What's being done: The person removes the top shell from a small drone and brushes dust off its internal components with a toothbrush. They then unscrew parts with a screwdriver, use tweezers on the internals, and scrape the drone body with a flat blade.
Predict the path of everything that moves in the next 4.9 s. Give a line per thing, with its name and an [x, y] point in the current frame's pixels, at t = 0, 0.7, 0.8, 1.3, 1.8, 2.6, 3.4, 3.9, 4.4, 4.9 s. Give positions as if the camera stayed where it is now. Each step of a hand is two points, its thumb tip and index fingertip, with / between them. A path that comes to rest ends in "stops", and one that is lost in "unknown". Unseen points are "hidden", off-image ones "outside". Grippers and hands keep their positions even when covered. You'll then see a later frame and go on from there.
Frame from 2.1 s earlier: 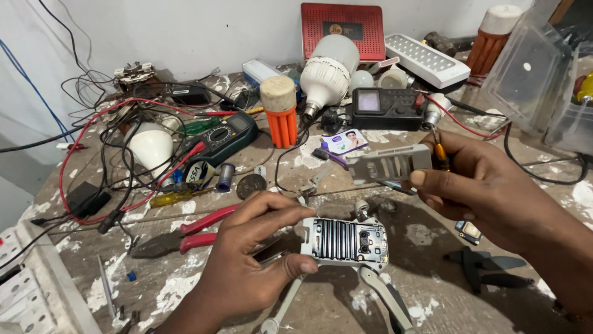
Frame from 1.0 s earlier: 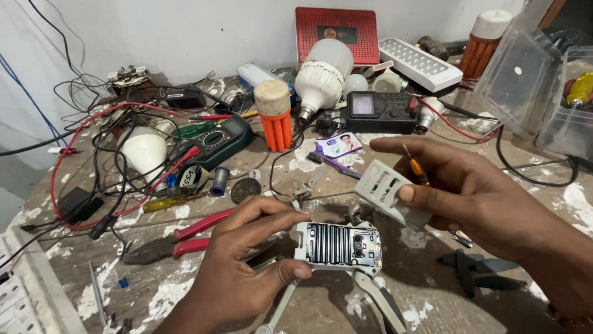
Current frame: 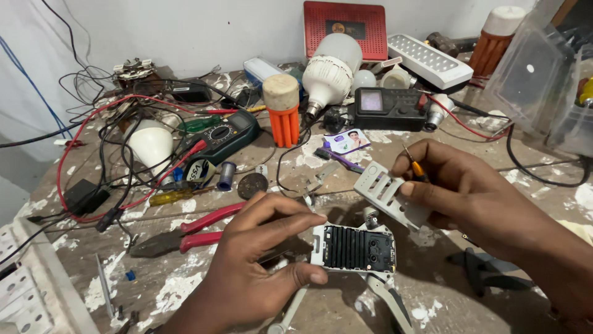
small grey drone: [354, 249] [336, 219] [332, 209] [317, 192] [343, 249] [341, 280] stops
grey slotted drone cover: [391, 197] [419, 172] [417, 176] [410, 174] [411, 162] [377, 184] [274, 157] [277, 180] stops
small orange screwdriver: [417, 169] [431, 155] [429, 159] [430, 155] [444, 145] [421, 182] [422, 193] [396, 247] [365, 241] [365, 241]
left hand: [327, 286]/[321, 223] [324, 241]/[309, 189] [315, 231]/[302, 183] [296, 208]/[284, 177] [314, 264]/[299, 223] [297, 195]/[289, 168] [262, 171]/[258, 164] [271, 181]/[261, 177] [278, 178]/[263, 159] [312, 277]/[304, 244]
right hand: [403, 186]/[398, 180] [430, 167]/[411, 155] [428, 171]/[422, 166] [414, 168]/[397, 158] [411, 155]/[407, 150] [390, 180]/[369, 166] [406, 169]/[384, 175] [364, 222]/[376, 195] [376, 173]/[381, 169] [376, 178]/[380, 173]

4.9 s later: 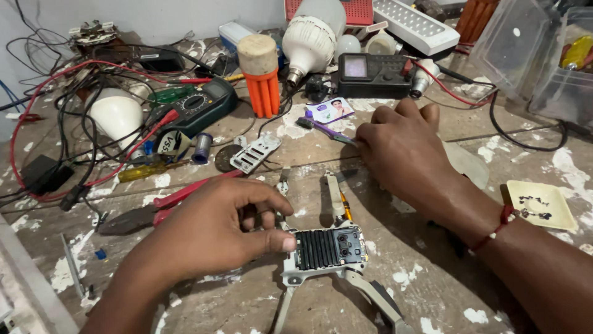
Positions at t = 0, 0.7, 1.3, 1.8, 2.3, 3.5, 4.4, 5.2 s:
purple toothbrush: [348, 139] [362, 179] [378, 202] [380, 232] [377, 228] [368, 222] [369, 211] [372, 204]
left hand: [294, 248]/[287, 216] [287, 296]/[292, 232] [288, 290]/[291, 231] [291, 291]/[292, 238] [293, 288]/[294, 237] [291, 288]/[290, 237] [282, 287]/[286, 237] [282, 289]/[278, 238]
right hand: [359, 149]/[364, 144] [386, 184]/[374, 170] [410, 201]/[398, 196] [401, 229]/[394, 224] [398, 231]/[397, 227] [388, 227]/[396, 221] [381, 219]/[385, 207] [383, 209]/[361, 187]

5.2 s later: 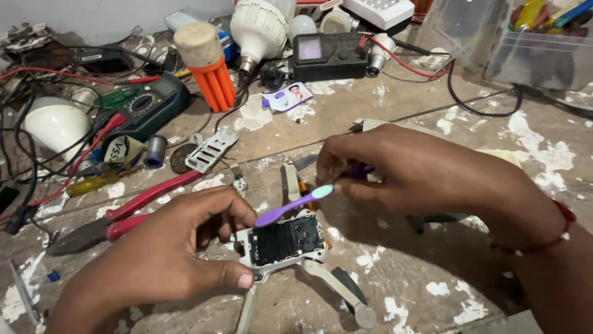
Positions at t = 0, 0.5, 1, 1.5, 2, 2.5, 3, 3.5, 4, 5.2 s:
small grey drone: [282, 242] [287, 242] [290, 241] stops
purple toothbrush: [322, 192] [324, 194] [348, 207] [345, 210] [356, 221] [344, 196] [343, 191] [341, 202] [333, 207] [341, 188]
left hand: [252, 286]/[247, 235] [257, 287]/[255, 231] [261, 281]/[258, 231] [260, 285]/[262, 228] [263, 282]/[259, 230] [261, 283]/[259, 231] [263, 282]/[261, 229] [262, 282]/[262, 227] [262, 284]/[265, 227] [265, 285]/[264, 231]
right hand: [346, 193]/[325, 173] [336, 206]/[312, 188] [366, 214]/[360, 202] [358, 222]/[354, 209] [369, 229]/[365, 218] [370, 208]/[368, 202] [362, 202]/[360, 192] [358, 211]/[355, 200] [338, 217]/[334, 205] [349, 200]/[341, 188]

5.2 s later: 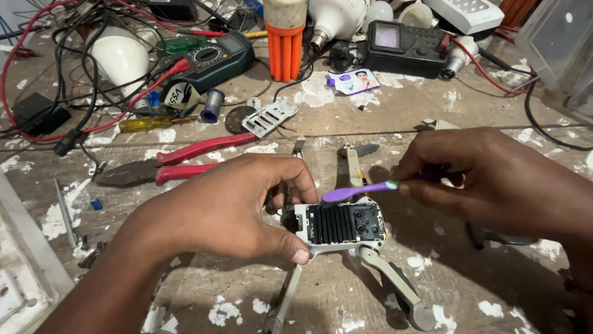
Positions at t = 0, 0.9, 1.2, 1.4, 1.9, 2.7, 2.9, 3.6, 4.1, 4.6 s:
purple toothbrush: [392, 186] [397, 192] [398, 208] [399, 182] [398, 204] [407, 214] [425, 203] [414, 185] [405, 189] [407, 207]
right hand: [398, 199]/[390, 185] [404, 204]/[398, 195] [422, 215]/[417, 204] [417, 202]/[409, 183] [408, 212]/[398, 195] [427, 218]/[426, 211] [431, 213]/[428, 202] [420, 197]/[413, 186] [413, 205]/[410, 189] [420, 214]/[420, 202]

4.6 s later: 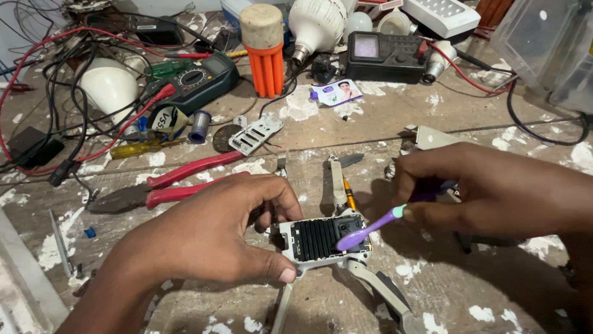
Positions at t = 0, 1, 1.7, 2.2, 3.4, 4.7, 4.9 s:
purple toothbrush: [398, 212] [415, 192] [427, 208] [433, 203] [395, 201] [392, 205] [398, 205]
right hand: [411, 219]/[410, 207] [424, 206]/[422, 194] [439, 212]/[440, 204] [440, 213]/[441, 202] [410, 207]/[407, 196] [415, 218]/[409, 205] [414, 221]/[410, 209]

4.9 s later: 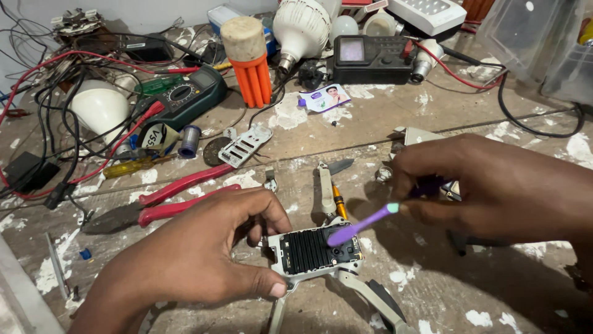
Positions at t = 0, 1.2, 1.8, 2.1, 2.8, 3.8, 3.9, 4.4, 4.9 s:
purple toothbrush: [393, 208] [404, 218] [392, 208] [386, 212] [406, 200] [377, 214] [381, 206] [358, 200] [358, 206]
right hand: [409, 223]/[405, 211] [427, 221]/[422, 217] [412, 220]/[409, 207] [402, 225]/[397, 211] [416, 213]/[416, 198] [397, 220]/[394, 209] [405, 217]/[403, 210] [379, 213]/[374, 194] [372, 216]/[363, 198]

